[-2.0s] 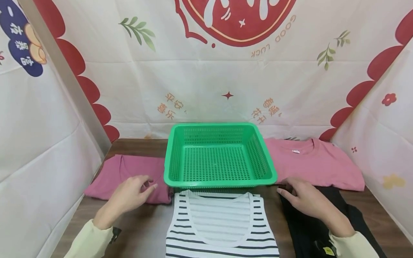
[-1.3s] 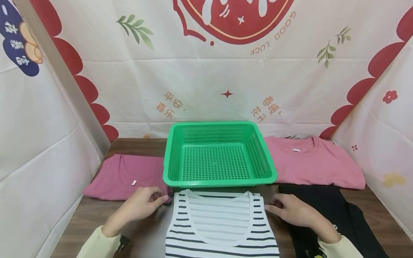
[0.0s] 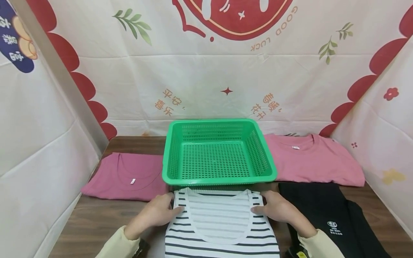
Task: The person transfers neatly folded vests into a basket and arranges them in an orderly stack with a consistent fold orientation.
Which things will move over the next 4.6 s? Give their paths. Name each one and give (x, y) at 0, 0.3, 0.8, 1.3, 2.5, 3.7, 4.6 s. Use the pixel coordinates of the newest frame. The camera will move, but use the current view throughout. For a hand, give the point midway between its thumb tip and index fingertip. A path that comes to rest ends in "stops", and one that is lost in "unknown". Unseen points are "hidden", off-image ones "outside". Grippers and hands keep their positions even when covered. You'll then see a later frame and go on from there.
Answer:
white vest with black stripes: (221, 226) (221, 226) (221, 226) (221, 226) (221, 226) (225, 224) (225, 218)
right hand: (260, 205) (260, 207) (259, 200) (260, 203) (256, 198) (264, 194) (266, 188)

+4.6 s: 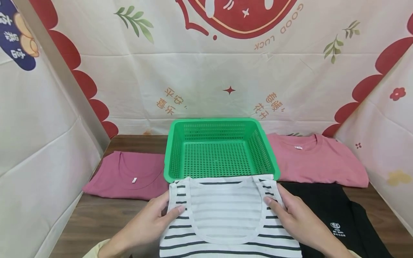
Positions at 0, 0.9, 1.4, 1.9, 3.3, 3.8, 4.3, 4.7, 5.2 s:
white vest with black stripes: (228, 219) (227, 189) (226, 171) (224, 153) (221, 147) stops
left hand: (193, 200) (190, 168) (191, 150) (190, 136) (192, 130) (193, 135) stops
right hand: (269, 189) (270, 160) (269, 144) (264, 124) (256, 119) (257, 127) (257, 136) stops

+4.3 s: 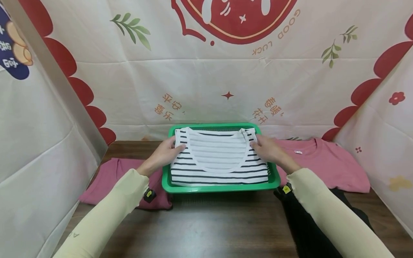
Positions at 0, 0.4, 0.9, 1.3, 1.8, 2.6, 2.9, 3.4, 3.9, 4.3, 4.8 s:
left hand: (191, 141) (191, 141) (193, 140) (195, 145) (195, 147) (195, 149) (193, 151) (193, 152) (193, 151) (194, 153) (181, 158)
right hand: (256, 141) (255, 140) (255, 139) (254, 141) (255, 140) (254, 142) (254, 149) (254, 150) (254, 150) (247, 155) (232, 167)

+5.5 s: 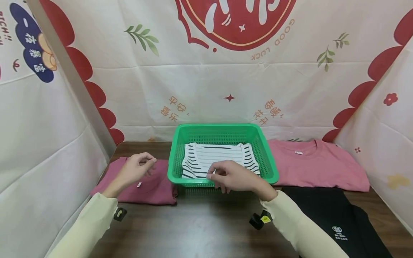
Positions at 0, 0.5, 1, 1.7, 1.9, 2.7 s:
left hand: (164, 162) (146, 167) (133, 169) (124, 170) (122, 169) (117, 169)
right hand: (215, 180) (199, 199) (189, 201) (179, 198) (179, 193) (173, 189)

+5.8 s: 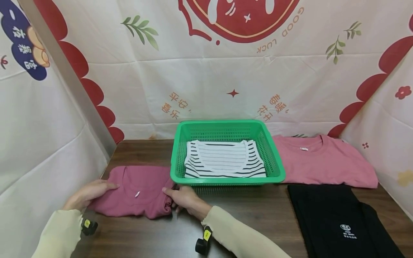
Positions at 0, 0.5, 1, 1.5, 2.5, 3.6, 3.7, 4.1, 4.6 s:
dark pink folded vest: (135, 191) (135, 192) (135, 193) (135, 193) (135, 194) (129, 195) (128, 194) (127, 192) (128, 186)
left hand: (124, 187) (127, 189) (127, 187) (127, 188) (125, 185) (121, 185) (121, 185) (119, 182) (119, 177)
right hand: (172, 192) (173, 191) (171, 194) (172, 194) (171, 195) (162, 192) (161, 191) (158, 189) (161, 183)

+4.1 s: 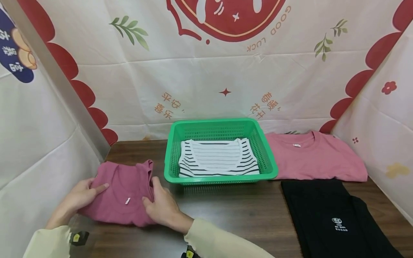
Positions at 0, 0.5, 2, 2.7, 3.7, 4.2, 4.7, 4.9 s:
dark pink folded vest: (121, 193) (121, 187) (136, 173) (142, 170) (156, 161) (167, 155) (178, 152) (182, 151)
left hand: (112, 184) (112, 179) (120, 168) (125, 164) (136, 154) (144, 148) (154, 146) (159, 146)
right hand: (152, 190) (154, 183) (170, 165) (178, 161) (193, 152) (206, 146) (217, 142) (221, 141)

